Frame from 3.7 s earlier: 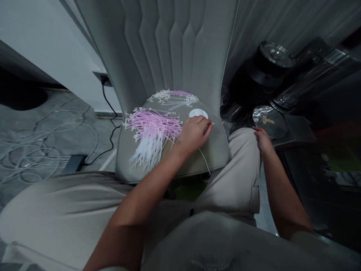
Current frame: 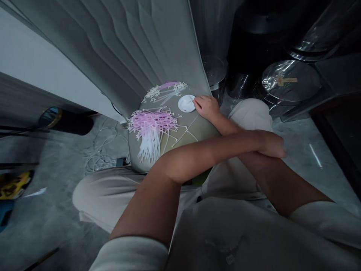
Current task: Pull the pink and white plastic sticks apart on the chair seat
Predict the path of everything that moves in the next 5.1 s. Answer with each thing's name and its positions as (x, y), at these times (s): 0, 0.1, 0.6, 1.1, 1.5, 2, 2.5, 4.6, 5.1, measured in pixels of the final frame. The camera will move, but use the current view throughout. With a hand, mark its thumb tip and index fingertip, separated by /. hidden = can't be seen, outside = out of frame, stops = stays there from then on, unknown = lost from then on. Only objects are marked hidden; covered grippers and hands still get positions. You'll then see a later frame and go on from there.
left hand: (289, 157)/(274, 157) (287, 156)/(274, 157) (286, 152)/(273, 155) (283, 144)/(270, 148) (263, 136)/(256, 138) (252, 144)/(253, 138) (251, 144)/(253, 142) (261, 135)/(258, 136) (259, 134)/(260, 134)

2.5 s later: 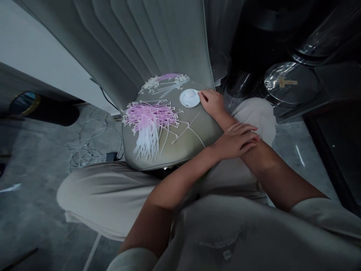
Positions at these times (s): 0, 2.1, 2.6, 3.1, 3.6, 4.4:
left hand: (256, 144)/(257, 142) (264, 136)/(261, 136) (263, 134)/(264, 135) (262, 134)/(263, 135) (261, 134)/(261, 134) (260, 132)/(260, 136)

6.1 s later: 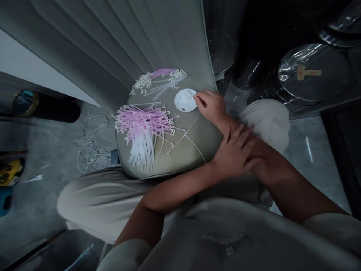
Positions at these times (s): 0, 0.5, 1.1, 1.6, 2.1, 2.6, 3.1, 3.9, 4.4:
small white plastic end piece: (194, 95) (196, 92) (197, 88) stops
left hand: (263, 164)/(258, 139) (237, 137)/(237, 131) (252, 162)/(256, 154) (251, 160)/(253, 152) (254, 164)/(255, 151) (255, 168)/(259, 151) (253, 162)/(254, 145) (251, 164)/(253, 151) (250, 162)/(253, 151)
right hand: (195, 97)/(196, 101) (196, 95)/(197, 100) (197, 90)/(197, 98) stops

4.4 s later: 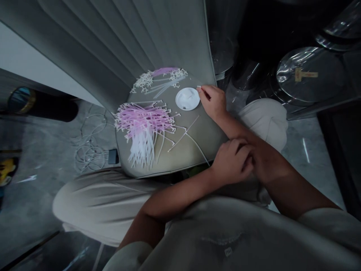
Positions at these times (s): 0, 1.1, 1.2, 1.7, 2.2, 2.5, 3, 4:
left hand: (250, 159)/(253, 149) (246, 165)/(248, 153) (247, 167)/(248, 155) (243, 158)/(245, 148) (244, 159)/(249, 146) (244, 160)/(248, 149) (244, 160)/(249, 148) (257, 172)/(264, 164)

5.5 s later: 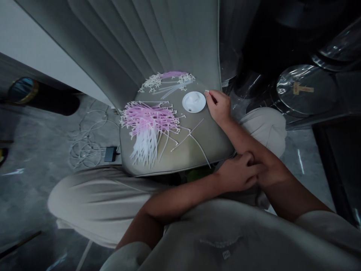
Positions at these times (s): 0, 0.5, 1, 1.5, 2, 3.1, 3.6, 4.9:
small white plastic end piece: (207, 91) (203, 95) (202, 109) (202, 109) (211, 98) (214, 112) (210, 113) (211, 109)
thin white plastic stick: (188, 135) (188, 135) (189, 132) (191, 130) (193, 128) (186, 136) (193, 131) (201, 127)
left hand: (258, 176)/(265, 167) (215, 123)/(219, 113) (199, 115)/(202, 109) (195, 115)/(197, 112) (195, 122)/(196, 126) (201, 124)/(198, 124) (202, 125)/(203, 126) (209, 113)/(212, 115)
right hand: (207, 92)/(205, 99) (204, 97)/(206, 108) (201, 112)/(205, 123) (203, 102)/(203, 113) (210, 95)/(211, 103) (214, 108)/(218, 118) (211, 109)/(212, 119) (213, 104)/(214, 117)

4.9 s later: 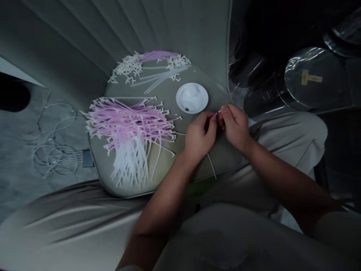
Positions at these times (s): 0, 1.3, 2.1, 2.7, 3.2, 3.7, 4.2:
right hand: (223, 106)/(222, 121) (219, 107)/(220, 122) (218, 109)/(219, 122) (216, 109)/(219, 123) stops

